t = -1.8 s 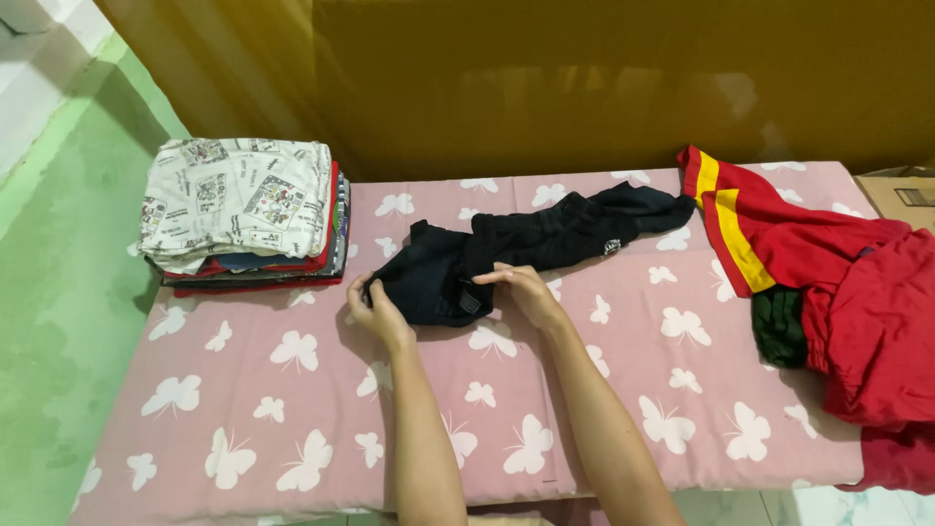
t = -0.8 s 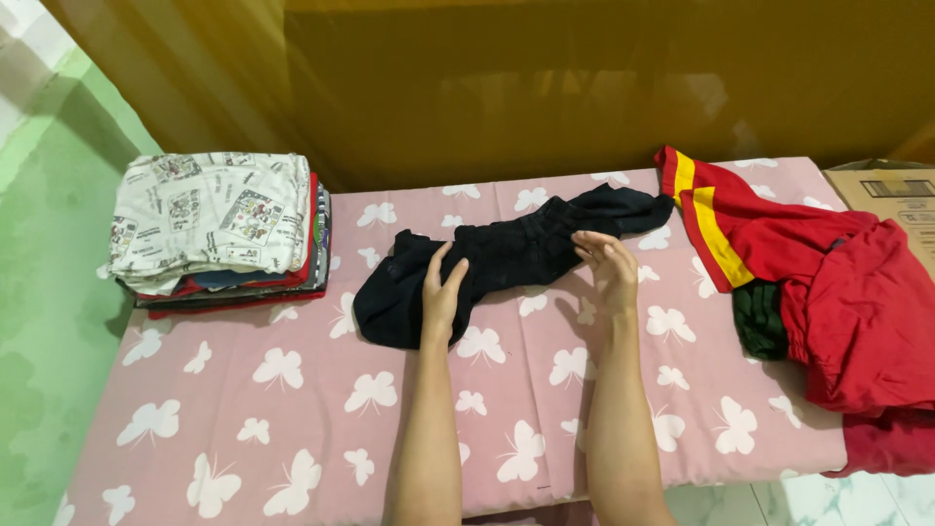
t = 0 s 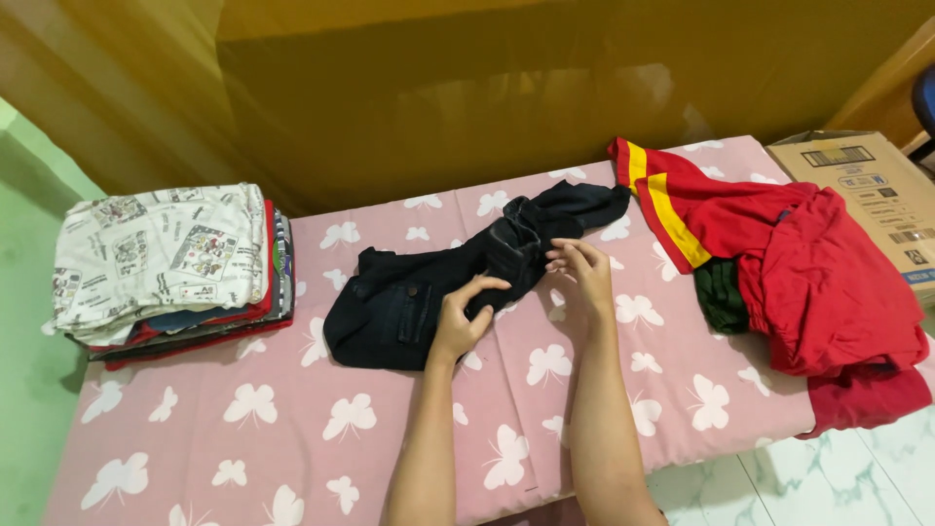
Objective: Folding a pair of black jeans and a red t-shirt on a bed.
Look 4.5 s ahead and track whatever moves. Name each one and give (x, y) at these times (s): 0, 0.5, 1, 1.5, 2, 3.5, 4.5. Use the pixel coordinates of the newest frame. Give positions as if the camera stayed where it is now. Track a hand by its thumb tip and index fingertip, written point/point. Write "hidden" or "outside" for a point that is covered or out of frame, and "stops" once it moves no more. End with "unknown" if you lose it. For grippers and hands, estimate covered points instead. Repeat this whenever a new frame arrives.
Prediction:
black denim shorts: (475, 270) (481, 284) (494, 294) (499, 298) (508, 300) (516, 308) (508, 306)
left hand: (489, 308)/(503, 286) (529, 334)/(551, 323) (559, 360)/(587, 355) (571, 370)/(603, 366) (590, 384)/(621, 373) (504, 307)/(509, 298) (388, 308)/(359, 298)
right hand: (568, 245)/(555, 240) (586, 252)/(566, 249) (583, 286)/(582, 267) (595, 287)/(597, 292) (614, 291)/(612, 292) (566, 251)/(569, 250) (390, 318)/(395, 317)

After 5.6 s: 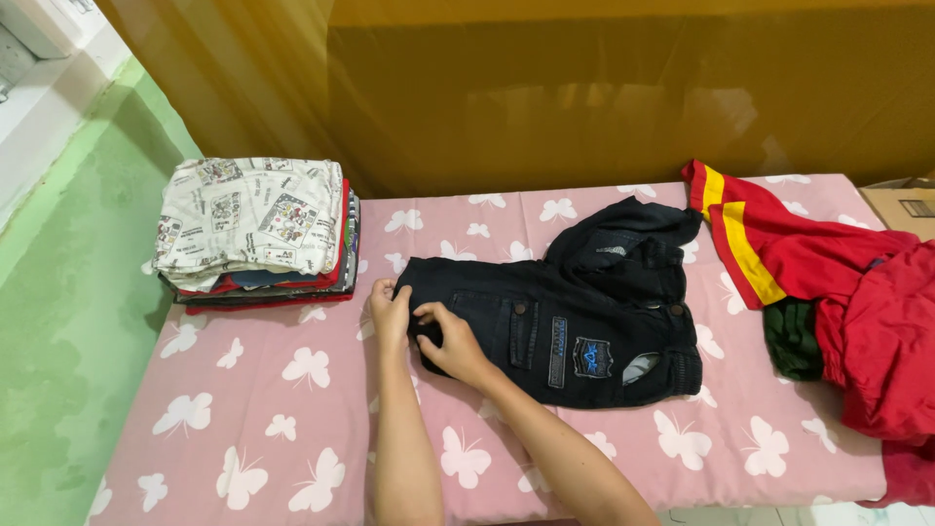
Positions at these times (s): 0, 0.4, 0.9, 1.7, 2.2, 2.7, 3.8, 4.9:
black denim shorts: (562, 304) (562, 314) (552, 316) (526, 318) (528, 321) (528, 320) (548, 329) (527, 314)
left hand: (408, 285)/(399, 282) (401, 302)/(410, 275) (387, 308)/(393, 280) (353, 326)/(353, 299) (347, 312)/(343, 293) (425, 257)/(427, 250) (559, 249)/(568, 238) (504, 243)/(503, 217)
right hand: (419, 338)/(418, 310) (412, 346)/(411, 333) (394, 348)/(394, 338) (354, 376)/(355, 367) (356, 370)/(352, 371) (475, 259)/(465, 262) (600, 246)/(597, 244) (584, 247)/(584, 238)

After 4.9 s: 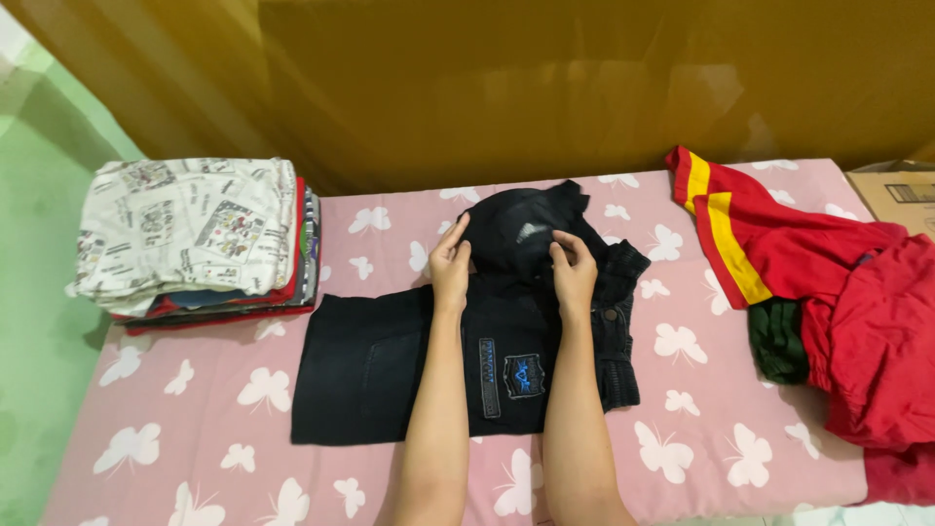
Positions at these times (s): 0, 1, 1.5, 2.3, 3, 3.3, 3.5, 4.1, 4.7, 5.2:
black denim shorts: (494, 319) (471, 323) (470, 323) (469, 323) (457, 329) (459, 330) (461, 329) (462, 333) (460, 324) (460, 324)
left hand: (468, 242)/(466, 214) (456, 262)/(447, 218) (419, 246)/(419, 225) (390, 252)/(380, 222) (393, 273)/(386, 233) (372, 252)/(390, 262) (406, 256)/(404, 257) (425, 267)/(434, 239) (373, 257)/(385, 223) (357, 264)/(368, 230)
right hand: (554, 243)/(555, 233) (460, 290)/(463, 241) (470, 274)/(456, 259) (478, 272)/(465, 256) (448, 273)/(451, 234) (468, 275)/(460, 266) (477, 282)/(467, 274) (475, 278)/(459, 261) (485, 260)/(477, 247) (538, 253)/(535, 239)

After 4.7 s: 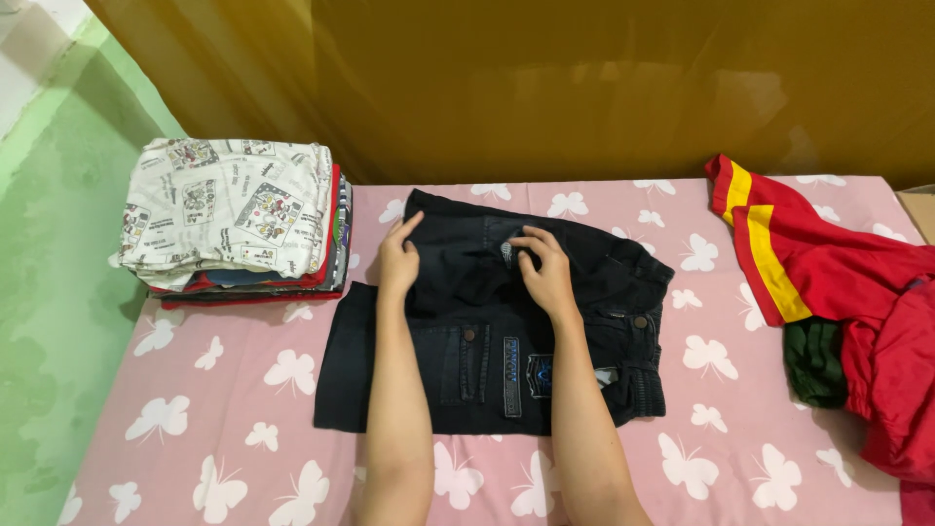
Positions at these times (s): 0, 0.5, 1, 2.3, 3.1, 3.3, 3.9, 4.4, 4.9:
black denim shorts: (491, 316) (490, 315) (490, 312) (507, 299) (531, 311) (519, 312) (529, 312) (542, 304) (542, 302)
left hand: (406, 244)/(420, 211) (390, 250)/(403, 217) (402, 228)/(404, 205) (433, 215)/(435, 187) (579, 224)/(575, 196) (592, 224)/(589, 204) (607, 215)/(604, 207) (617, 217)/(617, 206) (529, 197)/(524, 191)
right hand: (520, 253)/(512, 239) (572, 250)/(569, 236) (613, 257)/(638, 240) (666, 237)/(667, 226) (668, 239)/(670, 228) (671, 242)/(672, 230) (694, 236)/(693, 225) (693, 229)/(703, 210) (619, 215)/(625, 200)

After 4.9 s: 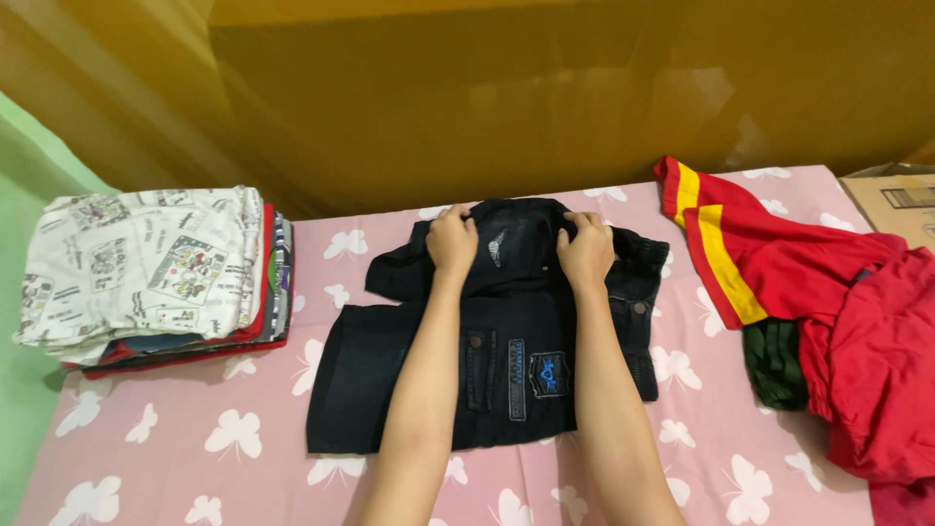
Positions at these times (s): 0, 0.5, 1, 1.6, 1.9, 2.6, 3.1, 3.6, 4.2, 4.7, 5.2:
black denim shorts: (494, 324) (486, 320) (484, 333) (477, 341) (477, 349) (473, 349) (469, 352) (454, 353) (466, 350) (464, 359) (464, 361)
left hand: (472, 218)/(467, 212) (450, 221)/(443, 219) (411, 251)/(405, 242) (392, 321)/(382, 311) (395, 356)/(386, 343) (381, 349)/(375, 343) (365, 354)/(365, 330) (365, 317)/(353, 300) (350, 299)/(349, 299) (339, 314)/(323, 293) (321, 338)/(320, 310)
right hand: (561, 230)/(565, 214) (558, 230)/(563, 219) (559, 268)/(561, 254) (556, 329)/(557, 307) (559, 353)/(556, 331) (572, 365)/(566, 356) (541, 346)/(544, 339) (434, 338)/(435, 329) (401, 389)/(397, 374) (396, 400)/(392, 392) (383, 424)/(377, 412)

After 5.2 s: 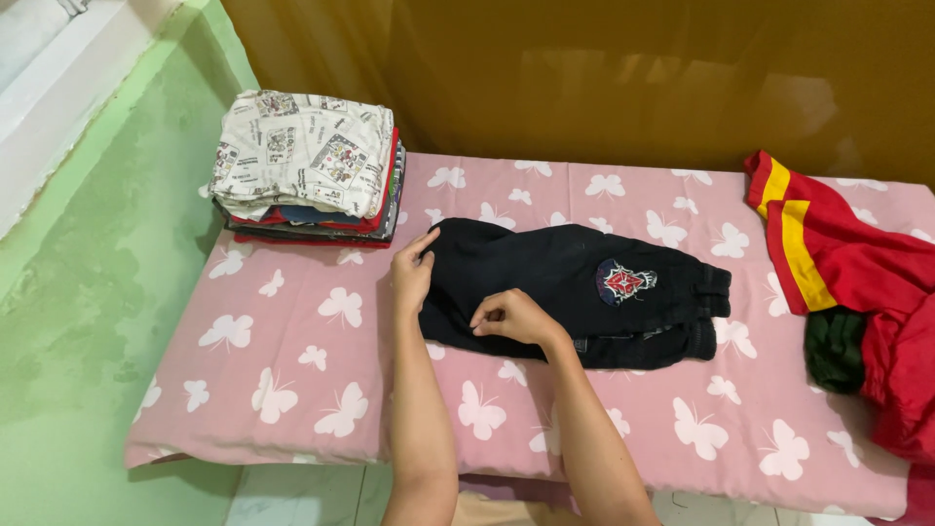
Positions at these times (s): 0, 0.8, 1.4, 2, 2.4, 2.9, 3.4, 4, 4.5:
black denim shorts: (562, 292) (568, 294) (568, 294) (582, 305) (582, 307) (586, 305) (578, 308) stops
left hand: (433, 253)/(438, 229) (456, 237)/(458, 224) (607, 271)/(610, 261) (678, 340)/(674, 320) (679, 346)/(675, 329) (687, 350)/(683, 336) (674, 379)/(674, 366) (667, 327)/(668, 293) (663, 345)/(663, 299)
right hand: (477, 333)/(473, 323) (497, 305)/(495, 304) (645, 271)/(642, 268) (754, 301)/(762, 298) (735, 310)/(756, 302) (754, 319)/(779, 293) (747, 350)/(759, 316) (730, 324)/(740, 325) (722, 323)/(741, 300)

